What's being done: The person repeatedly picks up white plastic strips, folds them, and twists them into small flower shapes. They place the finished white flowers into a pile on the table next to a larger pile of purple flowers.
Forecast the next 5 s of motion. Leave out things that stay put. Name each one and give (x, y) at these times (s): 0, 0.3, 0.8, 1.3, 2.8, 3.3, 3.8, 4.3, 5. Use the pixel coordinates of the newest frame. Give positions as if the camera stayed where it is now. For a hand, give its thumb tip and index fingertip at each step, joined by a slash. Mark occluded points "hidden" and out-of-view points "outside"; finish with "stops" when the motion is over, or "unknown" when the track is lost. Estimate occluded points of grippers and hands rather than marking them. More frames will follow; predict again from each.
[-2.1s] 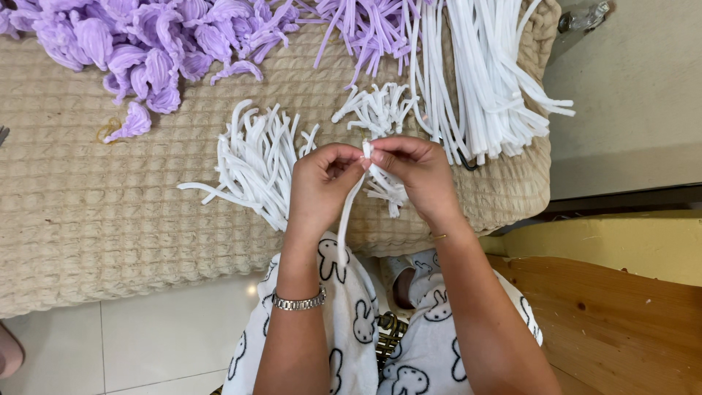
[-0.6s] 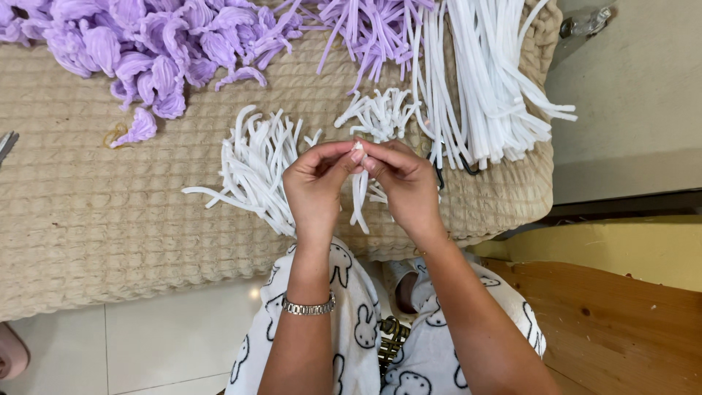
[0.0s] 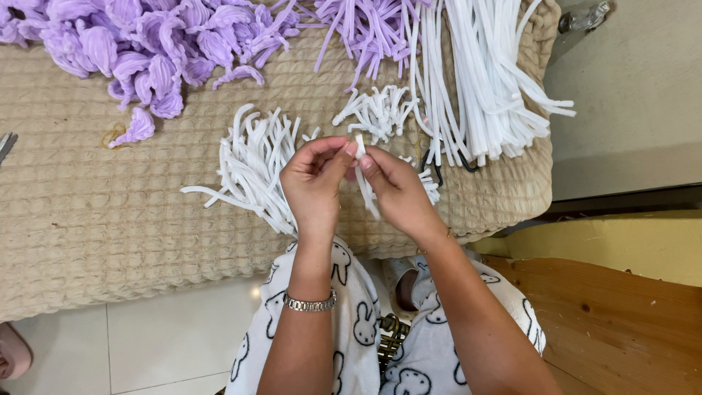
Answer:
white pipe cleaner bundle: (364, 178) (365, 160) (368, 154) (368, 153) (360, 151) (332, 181) (369, 181) (369, 163) (371, 165)
left hand: (355, 145)/(344, 136) (355, 146)/(350, 136) (371, 154)/(367, 138) (363, 148)/(353, 133) (352, 140)/(363, 135) (278, 136)/(292, 137) (349, 141)/(363, 152) (387, 168)/(386, 168) (372, 147)/(376, 144)
right hand: (358, 156)/(338, 160) (367, 158)/(359, 177) (363, 154)/(354, 175) (371, 159)/(364, 159) (365, 164)/(357, 175) (368, 190)/(354, 201) (383, 163)/(383, 168) (384, 156)/(390, 157) (384, 156)/(386, 150)

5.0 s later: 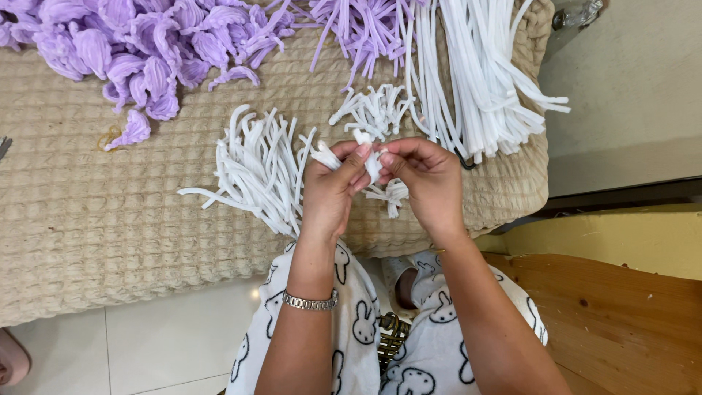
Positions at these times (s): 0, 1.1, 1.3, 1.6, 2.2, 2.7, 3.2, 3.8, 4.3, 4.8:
white pipe cleaner bundle: (369, 163) (376, 177) (376, 177) (376, 180) (360, 210) (370, 199) (365, 211) (393, 151) (414, 156) (406, 159)
left hand: (370, 146)/(374, 143) (386, 154)/(384, 158) (385, 158)/(384, 157) (385, 167)/(386, 164) (374, 172)/(384, 184) (374, 181)/(389, 171) (365, 198)/(384, 200) (380, 155)/(384, 152) (393, 166)/(405, 173) (376, 150)/(399, 167)
right hand: (382, 154)/(384, 148) (389, 152)/(391, 142) (395, 147)/(395, 139) (386, 158)/(387, 142) (386, 177)/(388, 170) (368, 176)/(370, 166) (353, 197)/(354, 183) (422, 128)/(421, 132) (444, 123)/(441, 127) (433, 125)/(438, 128)

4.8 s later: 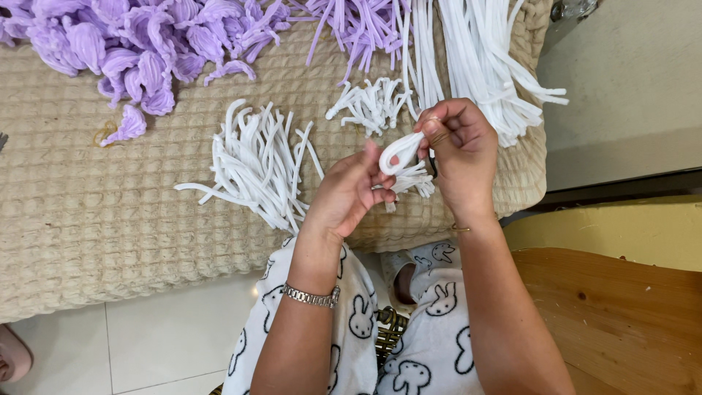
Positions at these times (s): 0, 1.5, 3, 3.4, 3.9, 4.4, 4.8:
white pipe cleaner bundle: (400, 151) (411, 153) (447, 155) (431, 149) (405, 132) (407, 136) (380, 120)
left hand: (370, 142)/(393, 159) (405, 151)/(412, 178) (434, 179)/(443, 194) (414, 169)/(422, 192) (373, 153)/(380, 175) (383, 156)/(387, 178) (359, 140)/(370, 168)
right hand: (427, 116)/(433, 119) (420, 123)/(422, 127) (465, 116)/(462, 118) (458, 110)/(457, 114) (462, 109)/(449, 87) (427, 122)/(435, 103) (423, 129)/(422, 132)

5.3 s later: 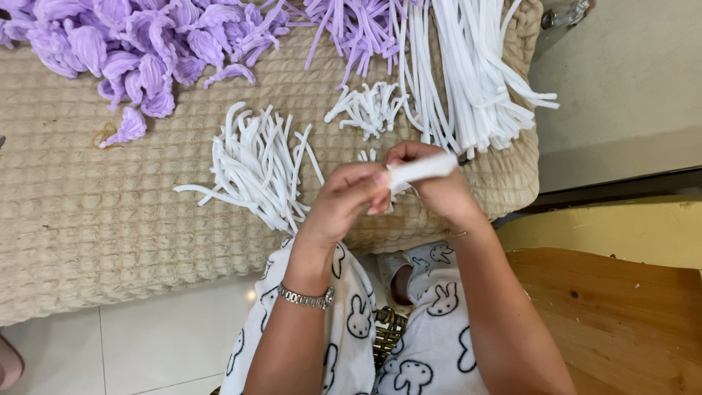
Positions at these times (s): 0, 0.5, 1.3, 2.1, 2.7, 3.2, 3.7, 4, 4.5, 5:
white pipe cleaner bundle: (417, 171) (414, 183) (407, 216) (391, 183) (399, 174) (400, 199) (387, 178) (388, 173) (391, 163) (382, 161)
left hand: (381, 176)/(382, 198) (394, 185)/(381, 208) (392, 201)/(383, 222) (382, 168)/(377, 189) (371, 157)/(373, 182) (391, 176)/(384, 194) (374, 167)/(367, 189) (377, 163)/(372, 183) (383, 160)/(375, 181) (376, 145)/(370, 178)
right hand: (385, 166)/(385, 171) (423, 143)/(399, 146) (390, 205)/(387, 214) (386, 166)/(386, 167) (410, 164)/(387, 154) (393, 185)/(388, 183) (387, 181)/(387, 178) (381, 178)/(383, 169) (390, 163)/(388, 161) (382, 157)/(386, 152)

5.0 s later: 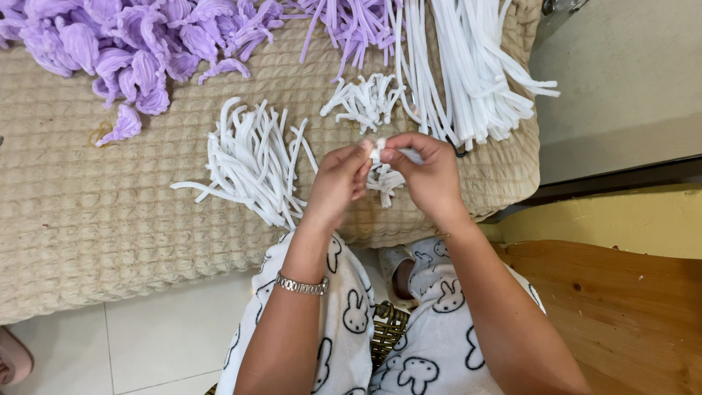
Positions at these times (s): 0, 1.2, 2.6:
white pipe cleaner bundle: (377, 154) (392, 156) (382, 157)
left hand: (370, 137)/(365, 171) (385, 161)/(380, 161) (389, 167)/(392, 172)
right hand: (377, 150)/(381, 144) (394, 163)/(395, 157) (389, 154)/(388, 153)

